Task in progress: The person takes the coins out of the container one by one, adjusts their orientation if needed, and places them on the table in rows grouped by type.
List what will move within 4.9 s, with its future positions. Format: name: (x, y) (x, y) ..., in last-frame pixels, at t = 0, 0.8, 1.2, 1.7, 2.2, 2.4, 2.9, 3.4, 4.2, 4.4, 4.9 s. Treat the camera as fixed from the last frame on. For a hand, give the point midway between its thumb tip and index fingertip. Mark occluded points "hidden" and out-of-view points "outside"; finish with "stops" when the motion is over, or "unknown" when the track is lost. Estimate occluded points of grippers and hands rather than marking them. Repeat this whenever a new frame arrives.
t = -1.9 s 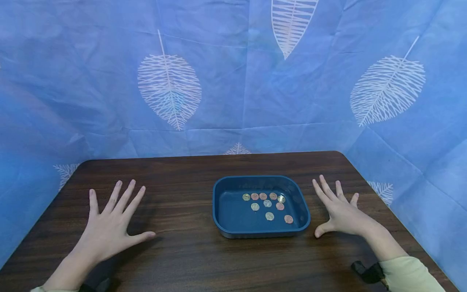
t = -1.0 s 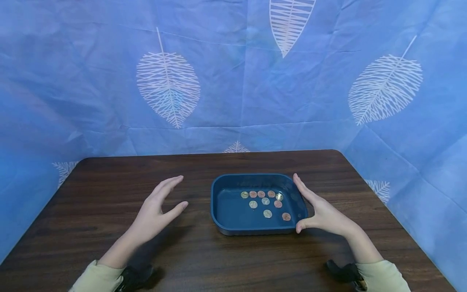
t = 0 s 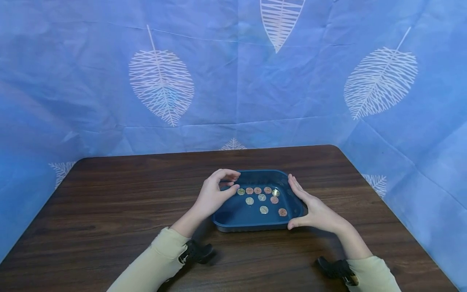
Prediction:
gold coin: (250, 200) (250, 200) (250, 201) (249, 207) (247, 207) (246, 207) (249, 205) (250, 187) (196, 186) (196, 192) (195, 195)
left hand: (245, 180) (258, 195) (258, 201) (254, 207) (253, 208) (252, 208) (256, 204) (253, 183) (201, 183) (201, 188) (200, 192)

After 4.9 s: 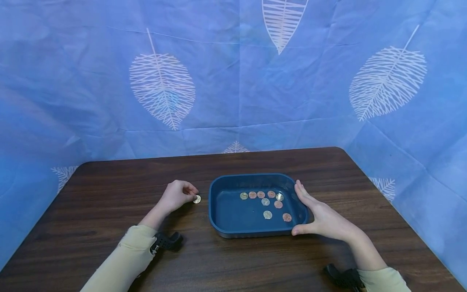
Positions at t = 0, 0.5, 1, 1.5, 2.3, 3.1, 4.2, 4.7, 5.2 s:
gold coin: (244, 195) (244, 195) (244, 195) (244, 195) (244, 197) hidden (243, 208) (248, 205) (249, 202)
left hand: (202, 196) (201, 193) (225, 175) (256, 183) (253, 194) (250, 199) (252, 206) (256, 201) (257, 199)

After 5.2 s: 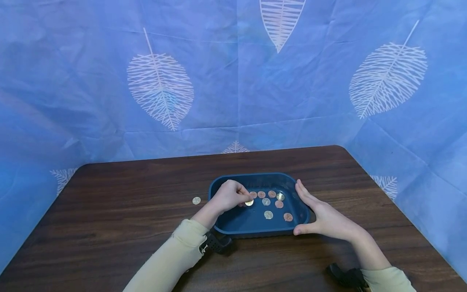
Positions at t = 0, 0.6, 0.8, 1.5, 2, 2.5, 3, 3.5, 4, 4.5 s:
gold coin: (249, 202) (252, 197) (243, 192) (196, 192) (185, 200) stops
left hand: (257, 198) (257, 192) (249, 188) (203, 187) (192, 197) (192, 200) (192, 200) (199, 186) (238, 174) (272, 182)

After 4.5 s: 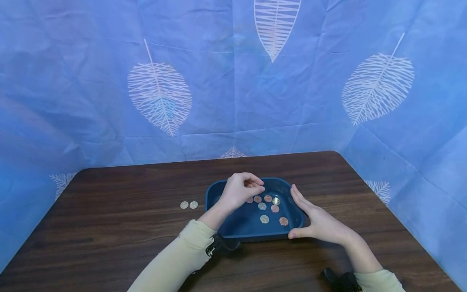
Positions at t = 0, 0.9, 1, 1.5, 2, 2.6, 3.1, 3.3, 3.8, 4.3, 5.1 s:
gold coin: (264, 219) (264, 219) (264, 219) (265, 221) (264, 222) (266, 220) (262, 208) (245, 200) (192, 195) (175, 203) (174, 205)
left hand: (268, 186) (272, 212) (272, 214) (272, 221) (270, 222) (271, 218) (267, 205) (249, 198) (197, 194) (180, 201) (178, 204)

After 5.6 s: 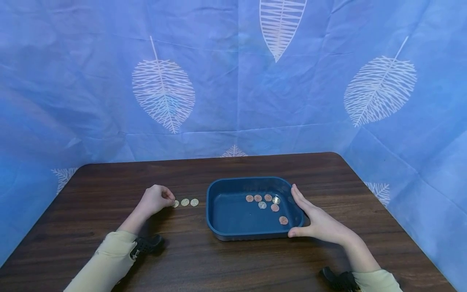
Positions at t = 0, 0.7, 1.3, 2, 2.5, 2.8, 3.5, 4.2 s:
left hand: (180, 202) (214, 181) (278, 198) (290, 213) (294, 215) (292, 218) (288, 223) (287, 223)

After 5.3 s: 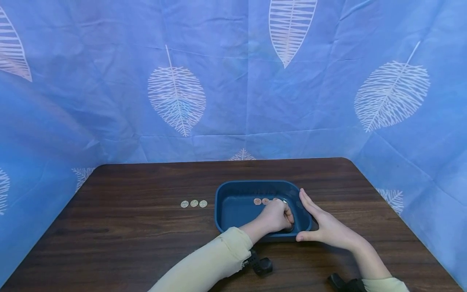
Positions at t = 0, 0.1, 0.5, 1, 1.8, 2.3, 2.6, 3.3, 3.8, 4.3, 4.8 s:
copper coin: (289, 226) (289, 226) (290, 221) (248, 203) (199, 212) stops
copper coin: (258, 201) (258, 201) (258, 201) (258, 201) (258, 201) (258, 201) (258, 201) (258, 201) (258, 201) (258, 201) (258, 212)
left hand: (298, 225) (299, 224) (298, 219) (255, 202) (206, 209) (207, 211) (207, 210) (246, 187) (268, 195) (263, 203) (265, 213)

